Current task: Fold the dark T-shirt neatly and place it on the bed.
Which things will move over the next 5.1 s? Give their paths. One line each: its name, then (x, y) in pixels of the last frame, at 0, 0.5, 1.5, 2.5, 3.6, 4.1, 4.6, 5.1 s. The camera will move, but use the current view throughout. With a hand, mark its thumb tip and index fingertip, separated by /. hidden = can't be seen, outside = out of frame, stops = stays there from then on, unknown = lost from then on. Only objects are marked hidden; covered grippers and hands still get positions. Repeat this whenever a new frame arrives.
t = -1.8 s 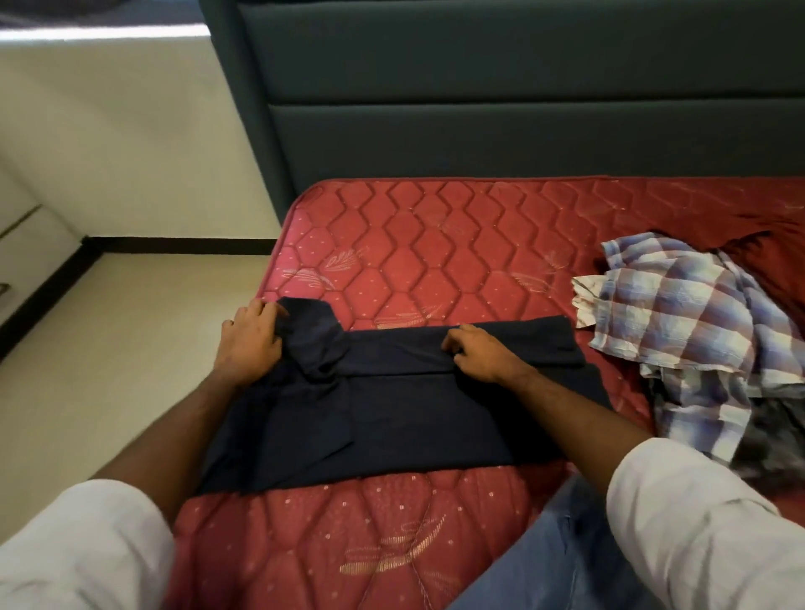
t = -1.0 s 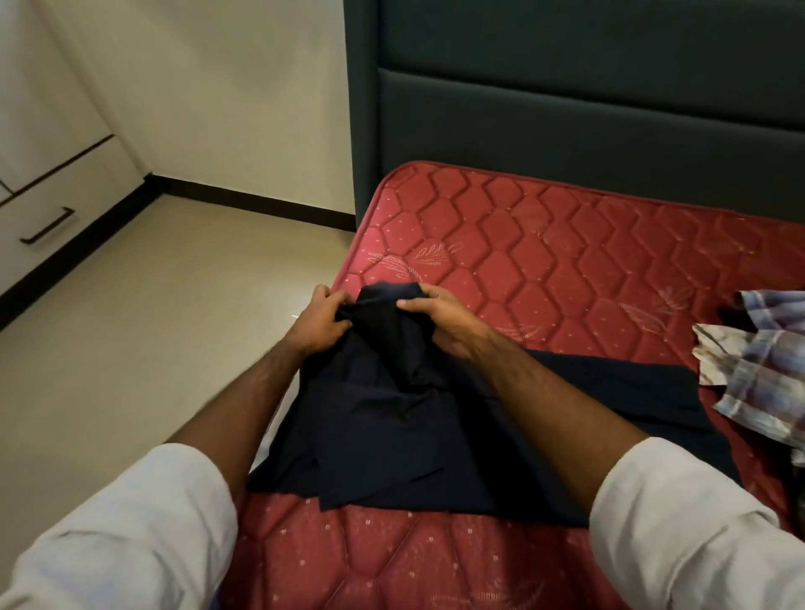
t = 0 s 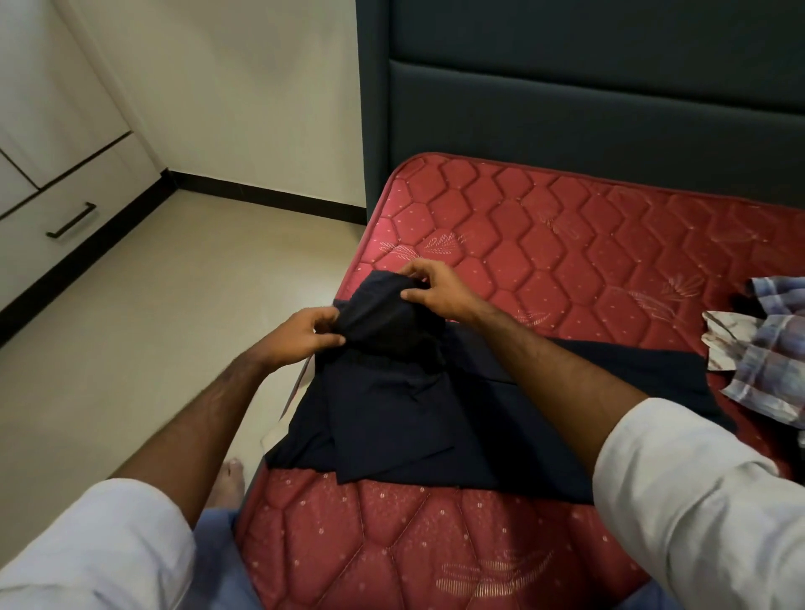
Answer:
navy T-shirt with cream collar and lettering: (465, 415) (480, 411) (508, 410) (472, 397) (474, 402) (422, 391) (427, 396) (443, 401)
left hand: (344, 338)/(348, 335) (354, 325)/(339, 338) (348, 331)/(353, 315) (586, 416)/(584, 379) (623, 362)/(650, 382) (483, 354)/(507, 372) (473, 404)/(483, 357) (458, 394)/(451, 353)
right hand: (404, 298)/(396, 284) (412, 336)/(440, 335) (418, 339)/(420, 307) (692, 391)/(724, 388) (625, 374)/(621, 336) (485, 362)/(492, 347) (556, 381)/(574, 376) (553, 371)/(568, 386)

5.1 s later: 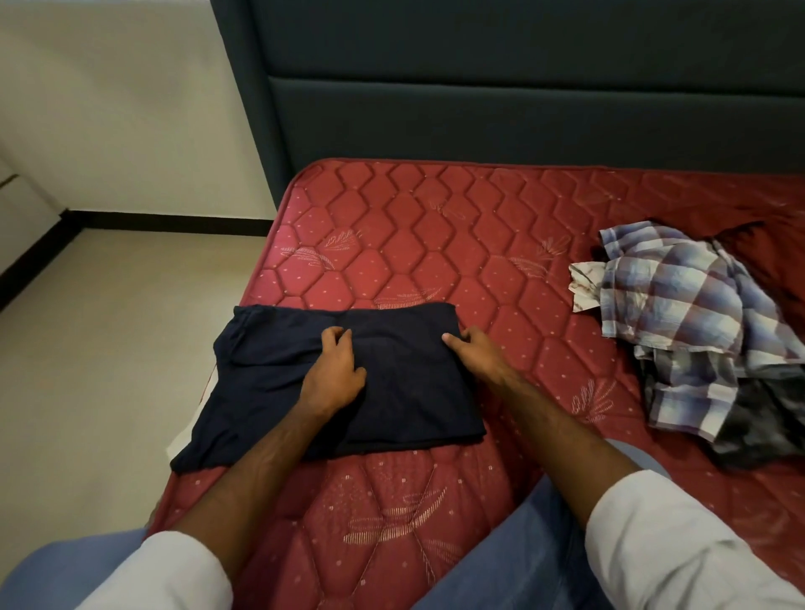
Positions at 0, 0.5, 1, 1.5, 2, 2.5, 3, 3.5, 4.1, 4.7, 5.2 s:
navy T-shirt with cream collar and lettering: (346, 381) (370, 371) (403, 389) (363, 388) (362, 388) (374, 358) (366, 336) (372, 394) (369, 268) (354, 182) (350, 182)
left hand: (358, 371)/(348, 336) (418, 383)/(407, 344) (426, 363)/(431, 345) (317, 383)/(320, 364) (298, 386)/(292, 365) (339, 369)/(342, 367) (259, 308)/(323, 330) (318, 368)/(319, 360) (329, 248)/(327, 244) (315, 189)/(303, 178) (333, 223)/(322, 203)
right hand: (442, 336)/(456, 346) (476, 311)/(472, 306) (443, 300)/(445, 283) (356, 345)/(354, 325) (406, 363)/(412, 367) (377, 314)/(394, 298) (359, 357)/(334, 345) (423, 372)/(442, 370) (412, 239)/(413, 231) (389, 184)/(401, 183) (384, 222)/(401, 197)

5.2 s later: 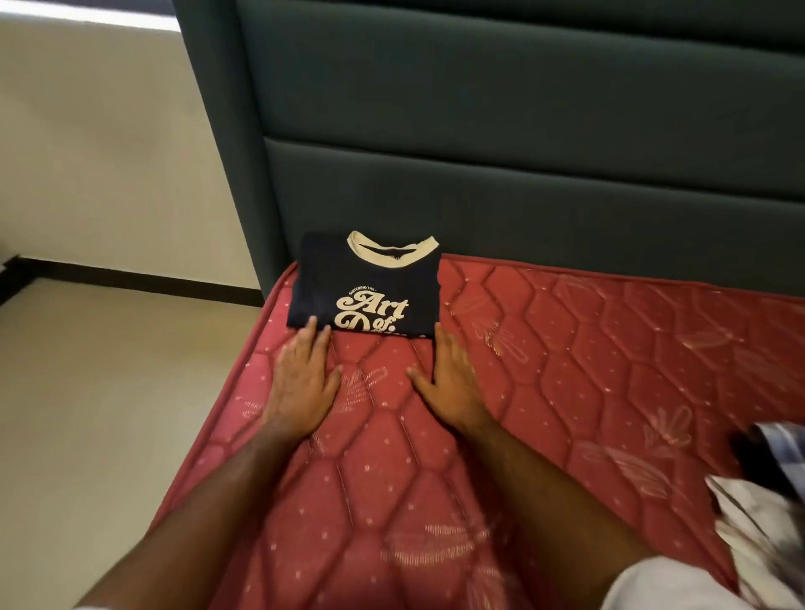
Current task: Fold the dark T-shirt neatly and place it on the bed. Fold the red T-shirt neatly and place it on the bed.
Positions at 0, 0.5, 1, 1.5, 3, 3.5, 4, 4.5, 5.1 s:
left hand: (333, 359)/(319, 323) outside/(497, 602) outside outside unknown
right hand: (411, 363)/(438, 322) outside outside outside unknown

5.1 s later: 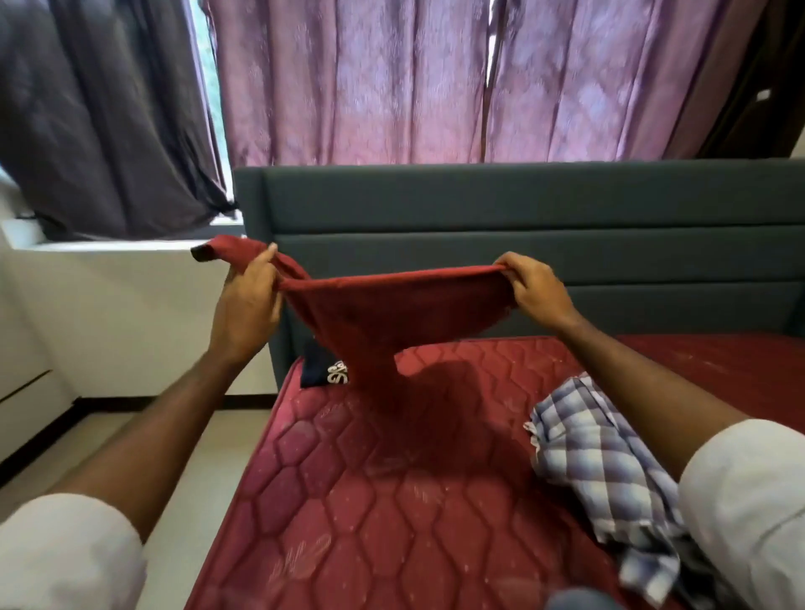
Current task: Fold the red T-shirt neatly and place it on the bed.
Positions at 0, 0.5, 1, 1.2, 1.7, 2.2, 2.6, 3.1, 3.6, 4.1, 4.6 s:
red T-shirt: (384, 314) (375, 517) (389, 513) (379, 521) (388, 543) (397, 508) (409, 505) (380, 487) (353, 477) (363, 476) (365, 475)
left hand: (272, 291)/(273, 280) outside outside/(287, 606) outside (339, 493)/(334, 485) (360, 441)/(351, 427) (352, 431)/(333, 418) (326, 410)/(319, 413) (284, 409)/(278, 414) (335, 402)/(332, 400) (325, 404)/(316, 389)
right hand: (505, 274)/(496, 278) outside/(489, 585) (491, 596)/(500, 585) outside/(504, 604) (469, 482)/(465, 475) (456, 414)/(461, 417) (496, 413)/(512, 403) (385, 402)/(384, 390) (384, 388)/(374, 370) (369, 390)/(364, 382) (378, 379)/(384, 375)

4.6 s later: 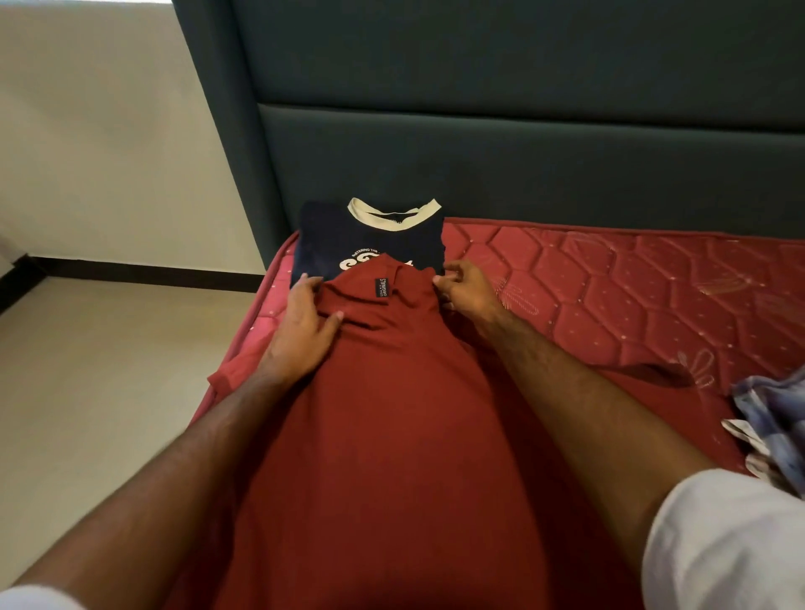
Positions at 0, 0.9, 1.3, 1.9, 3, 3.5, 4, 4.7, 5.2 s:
red T-shirt: (402, 447) (464, 483) (454, 507) (462, 554) (480, 572) (472, 574) outside outside outside
left hand: (336, 317)/(320, 287) (480, 372)/(465, 320) (540, 435)/(548, 389) (756, 566)/(702, 574) (718, 557)/(692, 546) outside/(765, 574) outside outside outside
right hand: (432, 278)/(442, 270) (658, 350)/(676, 368) (670, 406)/(691, 390) (802, 607)/(786, 573) (734, 512)/(782, 550) outside outside outside outside

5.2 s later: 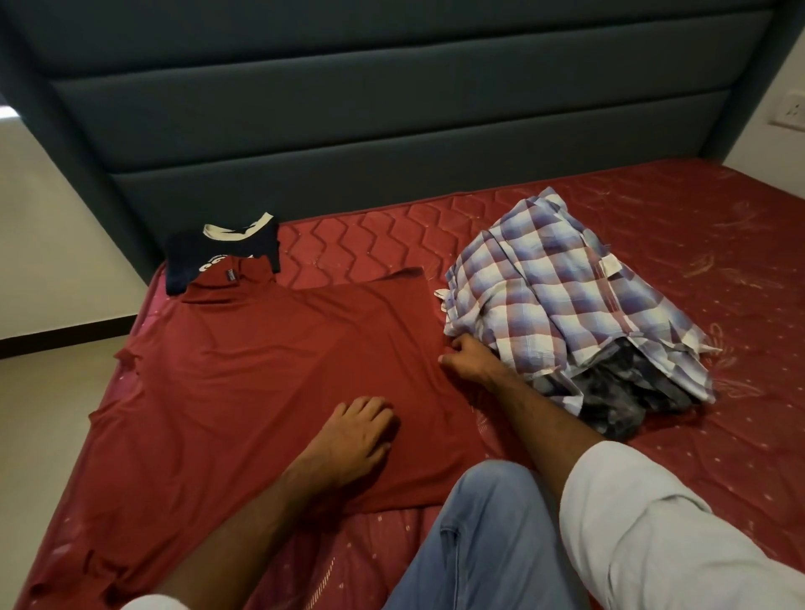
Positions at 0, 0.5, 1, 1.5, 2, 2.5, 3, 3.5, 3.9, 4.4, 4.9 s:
red T-shirt: (264, 409) (293, 382) (305, 374) (292, 393) (297, 394) (273, 412) (257, 430) (266, 424) (273, 412) (286, 394) (269, 381)
left hand: (389, 443)/(392, 416) (412, 363)/(409, 332) (387, 330)/(381, 302) (355, 365)/(348, 341) (124, 488)/(102, 470) (83, 548)/(81, 520) outside outside (80, 488)/(67, 474) (49, 466)/(44, 458) (193, 344)/(195, 328)
right hand: (438, 354)/(447, 349) (434, 302)/(441, 289) (426, 275)/(417, 273) (374, 325)/(379, 305) (206, 494)/(207, 450) outside/(115, 570) outside (113, 589)/(89, 603) (176, 472)/(157, 477) (151, 366)/(139, 340) (242, 290)/(239, 271)

